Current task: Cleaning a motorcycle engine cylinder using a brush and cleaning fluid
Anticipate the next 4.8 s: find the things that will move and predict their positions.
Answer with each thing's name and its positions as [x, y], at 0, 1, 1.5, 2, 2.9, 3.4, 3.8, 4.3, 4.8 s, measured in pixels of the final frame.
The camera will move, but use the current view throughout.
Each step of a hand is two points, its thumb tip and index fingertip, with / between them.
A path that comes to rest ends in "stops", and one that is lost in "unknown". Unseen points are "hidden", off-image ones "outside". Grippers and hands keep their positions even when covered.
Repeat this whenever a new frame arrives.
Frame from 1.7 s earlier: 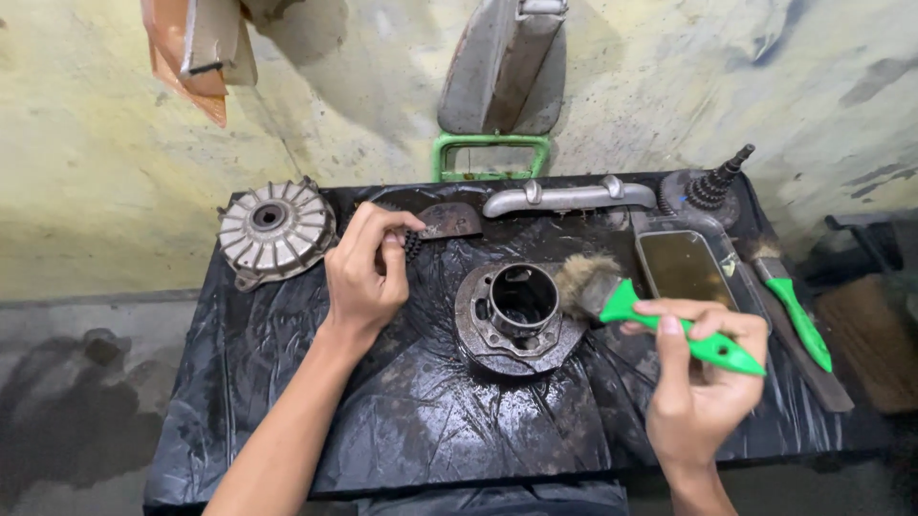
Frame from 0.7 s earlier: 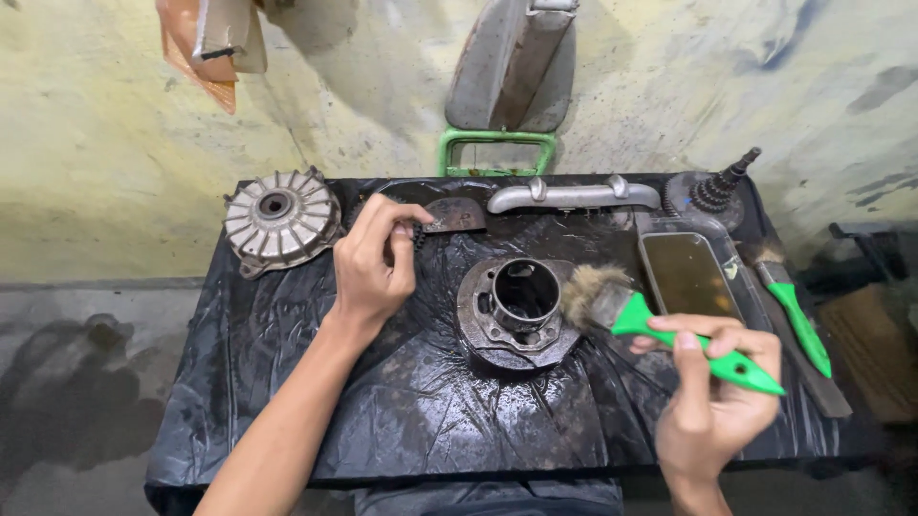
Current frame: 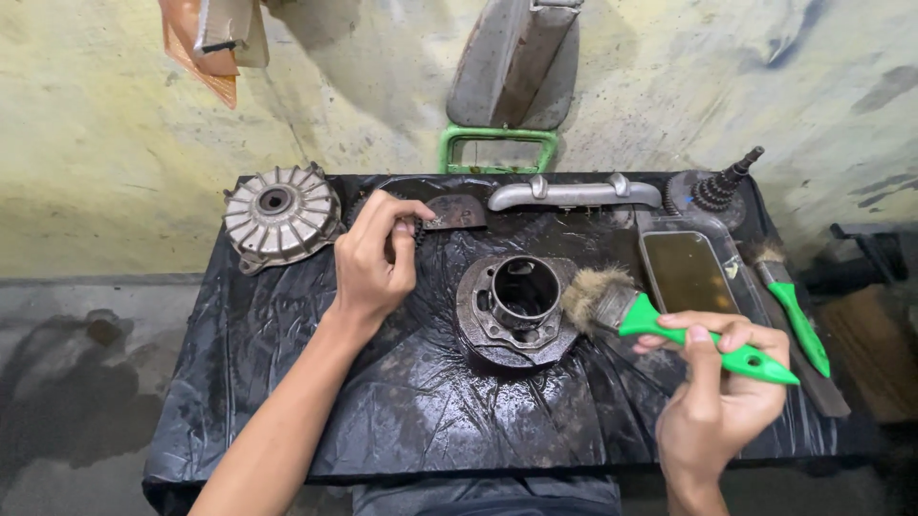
green-handled paintbrush: [660, 325] [510, 328] [479, 260] [477, 275] [670, 266] [668, 332] [633, 376] [609, 367] [657, 369]
left hand: [398, 221]/[427, 215] [382, 209]/[402, 192] [379, 207]/[399, 192] [379, 208]/[400, 191] [387, 210]/[407, 195] [402, 218]/[421, 203] [409, 216]/[429, 205] [411, 221]/[433, 209] [415, 227]/[436, 213]
right hand: [698, 323]/[720, 342] [532, 335]/[545, 315] [469, 261]/[477, 242] [472, 267]/[478, 257] [696, 245]/[730, 238] [705, 318]/[740, 317] [669, 359]/[698, 355] [648, 345]/[675, 343] [697, 352]/[728, 355]

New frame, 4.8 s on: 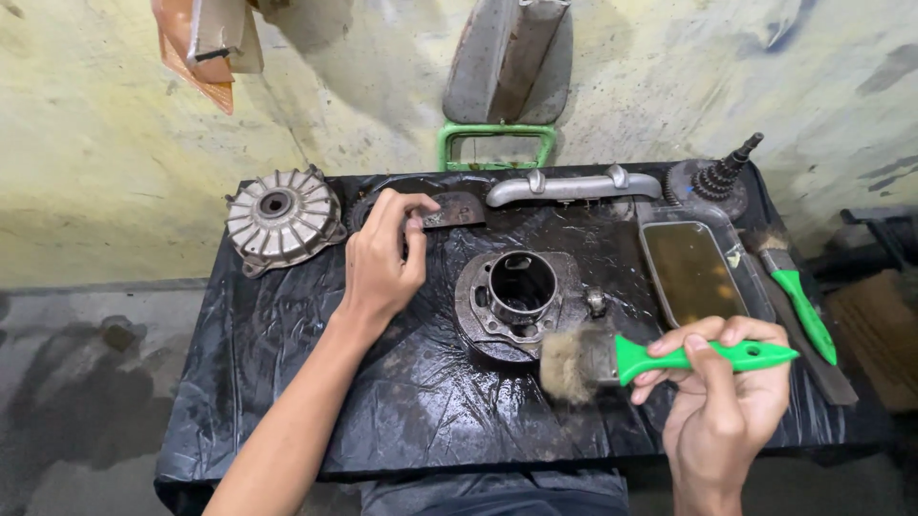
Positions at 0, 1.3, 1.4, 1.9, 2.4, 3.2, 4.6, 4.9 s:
green-handled paintbrush: [654, 358] [666, 291] [648, 309] [638, 267] [674, 336] [654, 317] [613, 371] [650, 355]
right hand: [694, 340]/[725, 343] [706, 292]/[736, 306] [683, 310]/[712, 326] [673, 261]/[695, 272] [726, 326]/[750, 347] [694, 313]/[721, 330] [659, 352]/[688, 367] [696, 338]/[728, 357]

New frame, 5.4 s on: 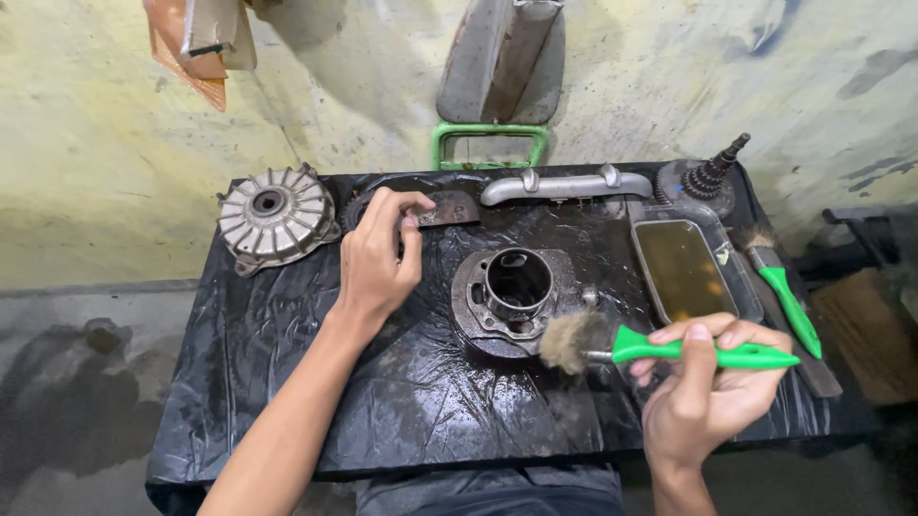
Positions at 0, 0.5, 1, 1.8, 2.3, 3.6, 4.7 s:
green-handled paintbrush: [651, 347] [629, 339] [636, 369] [565, 382] [567, 401] [566, 410] [561, 410]
right hand: [701, 327]/[727, 342] [677, 309]/[703, 319] [682, 349]/[716, 359] [596, 376]/[627, 382] [575, 424]/[614, 425] [570, 429]/[606, 446] [561, 434]/[591, 442]

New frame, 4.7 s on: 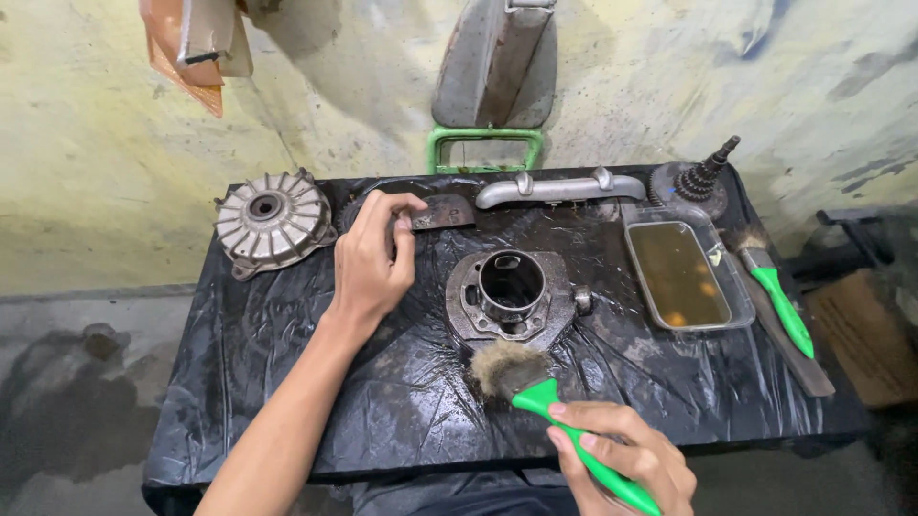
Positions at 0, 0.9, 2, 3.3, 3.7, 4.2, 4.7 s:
green-handled paintbrush: [551, 410] [496, 399] [639, 344] [624, 348] [573, 263] [581, 403] [489, 396]
right hand: [551, 433]/[580, 442] [501, 451]/[496, 437] [654, 384]/[646, 376] [655, 389]/[625, 395] [583, 283]/[575, 298] [629, 486]/[596, 457] [519, 452]/[498, 443]

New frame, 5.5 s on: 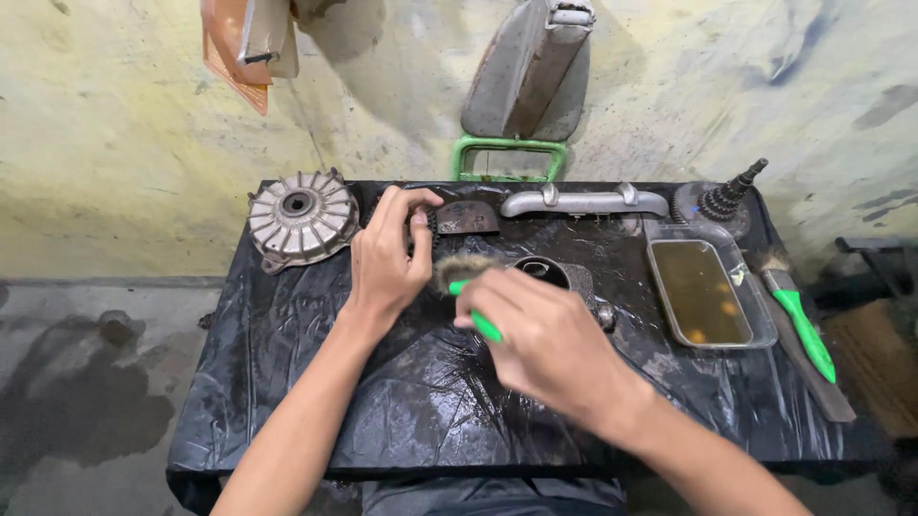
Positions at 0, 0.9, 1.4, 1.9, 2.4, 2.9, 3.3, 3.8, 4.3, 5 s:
green-handled paintbrush: [468, 298] [504, 284] [505, 247] [627, 299] [616, 307] [620, 382] [615, 288] [622, 288] [638, 354] [631, 323]
right hand: [478, 317]/[470, 319] [510, 284]/[519, 261] [510, 235]/[519, 219] [625, 311]/[646, 300] [606, 340]/[613, 321] [629, 408]/[632, 413] [628, 308]/[635, 315] [633, 304]/[644, 313] [645, 388]/[645, 402] [637, 347]/[638, 361]

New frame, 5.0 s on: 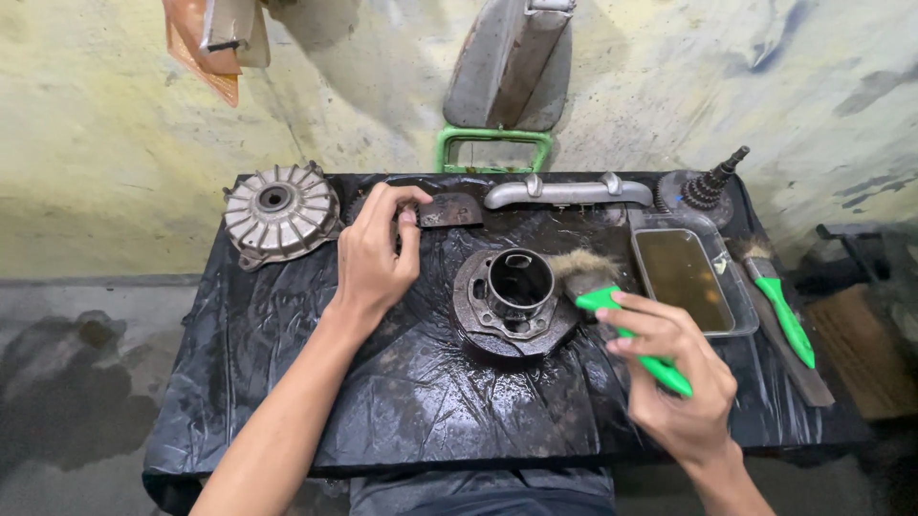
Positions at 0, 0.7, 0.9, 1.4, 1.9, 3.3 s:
green-handled paintbrush: [614, 312] [630, 335] [604, 295] [617, 310] [608, 295] [639, 317]
right hand: [620, 337]/[621, 351] [633, 363]/[641, 393] [609, 321]/[623, 345] [630, 344]/[653, 367] [619, 328]/[627, 344] [678, 355]/[672, 356]

